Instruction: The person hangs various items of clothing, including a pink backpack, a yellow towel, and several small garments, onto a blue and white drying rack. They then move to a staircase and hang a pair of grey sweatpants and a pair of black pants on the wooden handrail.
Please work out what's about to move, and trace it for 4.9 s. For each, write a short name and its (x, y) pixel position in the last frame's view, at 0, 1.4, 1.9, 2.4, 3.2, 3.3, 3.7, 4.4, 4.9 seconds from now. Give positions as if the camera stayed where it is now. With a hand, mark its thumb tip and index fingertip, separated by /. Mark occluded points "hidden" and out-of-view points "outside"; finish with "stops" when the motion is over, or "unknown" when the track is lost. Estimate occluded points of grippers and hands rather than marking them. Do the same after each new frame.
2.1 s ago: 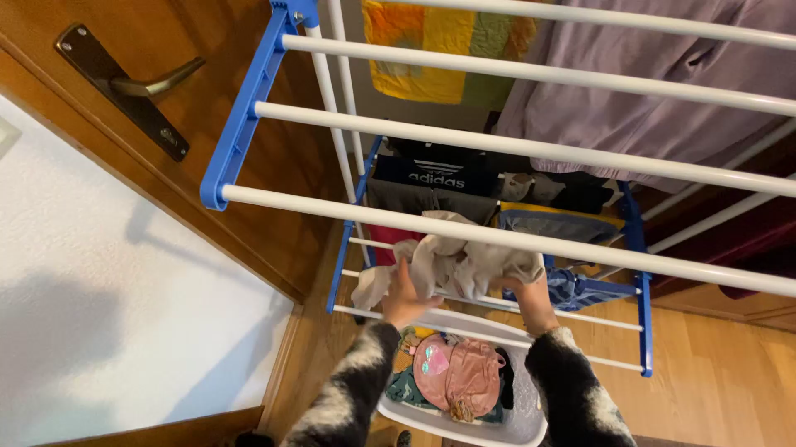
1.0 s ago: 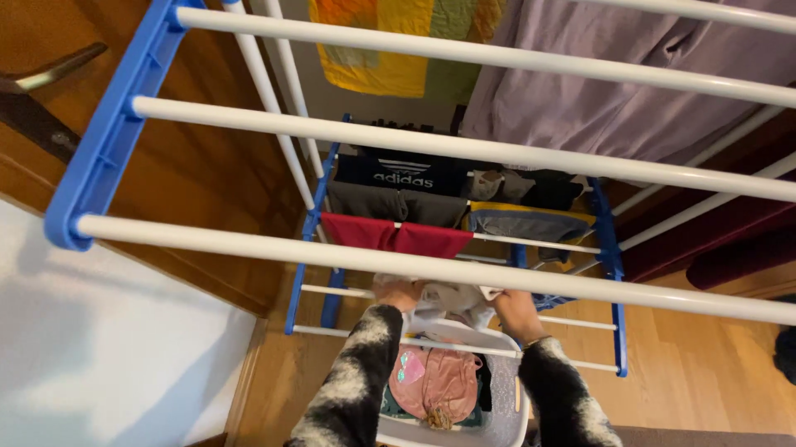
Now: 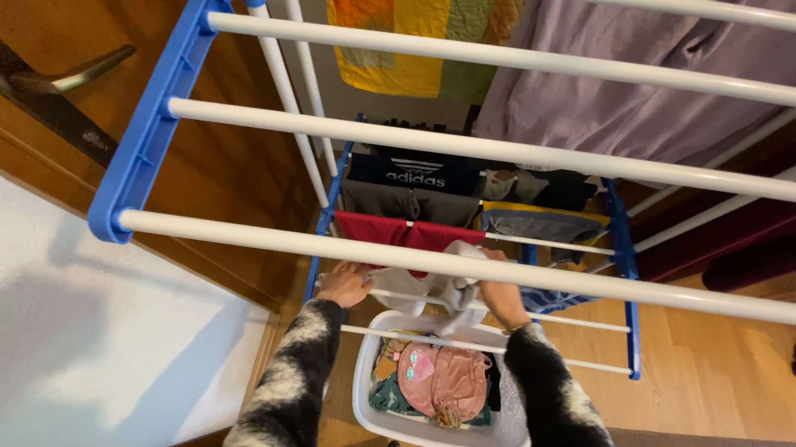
white child's shirt with pink print: (438, 291) (425, 248) (415, 249) (410, 265) (405, 257) (402, 251) (390, 216) stops
pink backpack with sequin heart: (442, 380) (442, 380) (442, 380) (442, 380) (442, 380) (442, 380) (442, 380) (431, 334) (448, 353)
left hand: (372, 279)/(365, 271) (377, 216)/(368, 215) (346, 225)/(337, 231) (344, 240)/(337, 230) (325, 242)/(328, 225) (326, 243)/(324, 224) (383, 340)/(384, 333) (423, 426)/(411, 429) (429, 427)/(413, 425)
right hand: (477, 282)/(476, 258) (459, 236)/(471, 213) (483, 263)/(490, 266) (494, 253)/(494, 258) (488, 269)/(490, 252) (489, 265)/(492, 251) (468, 323)/(467, 333) (414, 391)/(407, 385) (420, 401)/(422, 386)

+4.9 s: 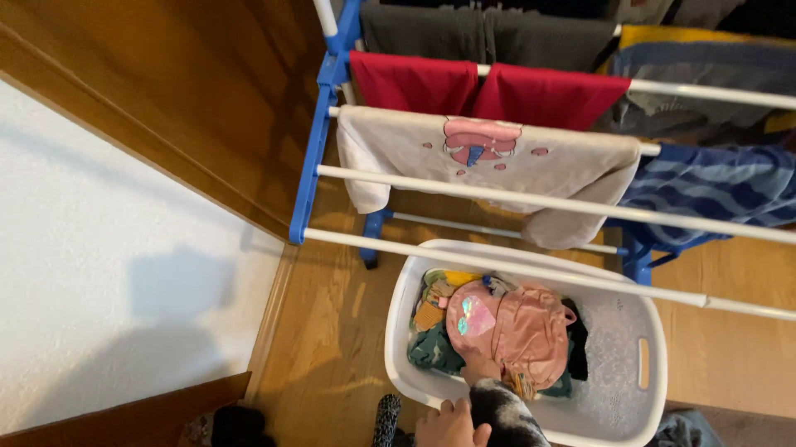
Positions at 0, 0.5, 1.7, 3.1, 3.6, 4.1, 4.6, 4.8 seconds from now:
pink backpack with sequin heart: (507, 333) (479, 342) hidden hidden hidden hidden hidden hidden
left hand: (486, 426)/(464, 421) (459, 406)/(458, 398) outside/(341, 332) unknown
right hand: (465, 369)/(465, 349) (491, 335)/(490, 320) outside unknown

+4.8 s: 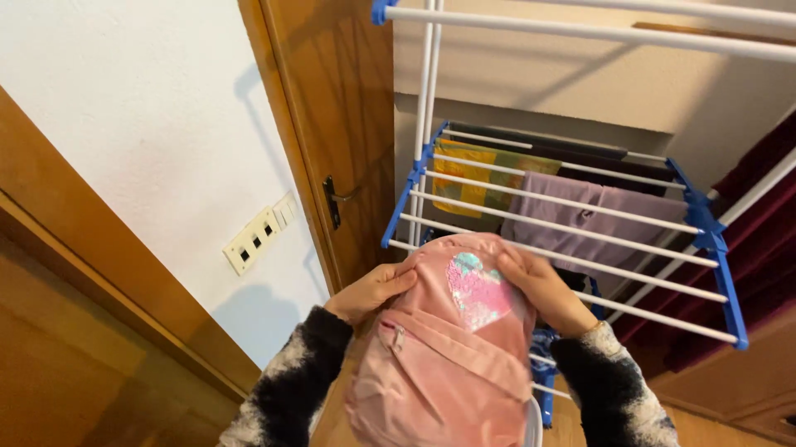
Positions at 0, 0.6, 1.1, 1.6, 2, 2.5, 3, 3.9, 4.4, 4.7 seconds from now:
pink backpack with sequin heart: (445, 348) (380, 339) (419, 313) (422, 286) (409, 258) (385, 165) (329, 115) (322, 22) (296, 49) (299, 29)
left hand: (424, 271)/(428, 286) (404, 243)/(406, 264) (373, 76)/(379, 77) outside outside (308, 151)/(289, 147) (250, 110)/(191, 74) outside (267, 4)/outside outside
right hand: (493, 253)/(481, 244) (443, 291)/(441, 295) (436, 241)/(424, 231) (453, 241)/(437, 231) (420, 191)/(404, 176) (417, 48)/(406, 14) outside outside (394, 23)/(417, 33) (400, 82)/(385, 128)

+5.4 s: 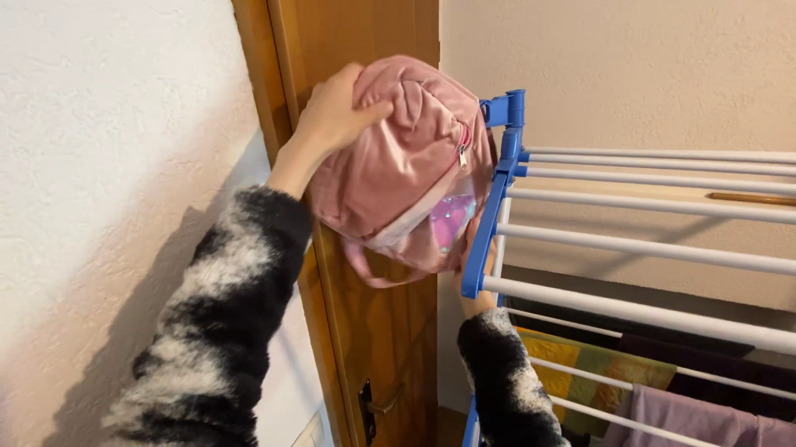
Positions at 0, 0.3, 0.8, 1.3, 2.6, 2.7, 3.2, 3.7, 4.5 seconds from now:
pink backpack with sequin heart: (404, 168) (408, 162) (385, 347) stops
left hand: (393, 106)/(376, 98) (384, 115)/(356, 75) (386, 235)/(371, 212) (342, 360)/(348, 355) outside outside outside outside outside
right hand: (466, 232)/(470, 223) (465, 239)/(470, 242) (512, 337)/(500, 335) outside outside outside outside outside outside

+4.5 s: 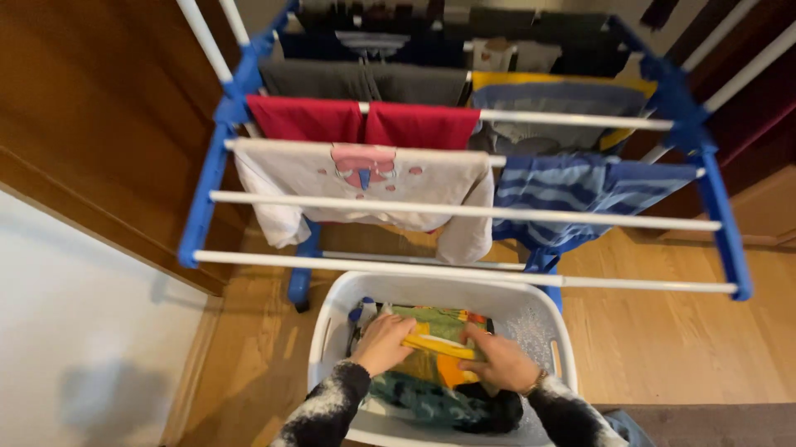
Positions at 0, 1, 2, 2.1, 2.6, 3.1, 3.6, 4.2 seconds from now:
yellow and green patchwork cloth: (438, 350) outside outside outside outside hidden hidden (722, 185)
left hand: (410, 343)/(402, 340) (410, 375)/(427, 334) (288, 342)/(285, 336) (284, 345)/(290, 336) outside/(358, 309) unknown
right hand: (460, 368)/(465, 345) (763, 387)/(754, 377) (735, 393)/(740, 393) (752, 395)/(724, 390) outside/(786, 332) outside unknown

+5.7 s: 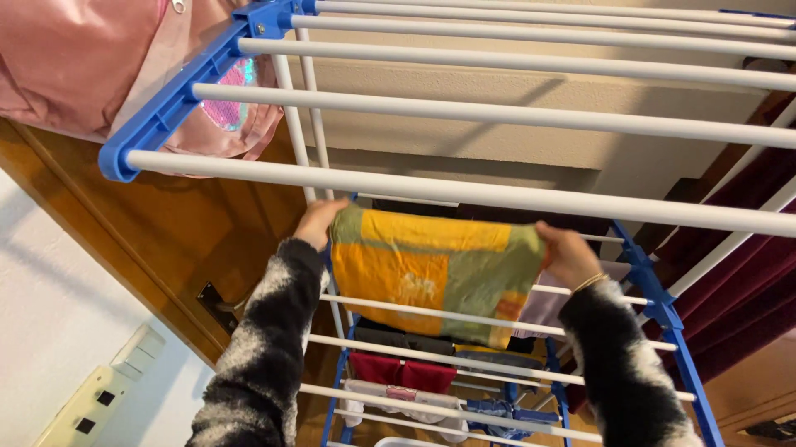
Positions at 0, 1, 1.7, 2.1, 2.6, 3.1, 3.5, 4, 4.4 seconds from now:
yellow and green patchwork cloth: (433, 273) (427, 294) (362, 261) (362, 261) (362, 261) hidden hidden hidden hidden
left hand: (359, 198)/(344, 202) (341, 240)/(339, 245) (358, 338)/(361, 326) outside/(371, 446) outside outside outside outside outside
right hand: (534, 226)/(529, 224) (509, 273)/(509, 268) (482, 381)/(473, 375) (463, 437)/(460, 434) outside outside outside (461, 439)/(468, 432) (460, 444)/(461, 446)

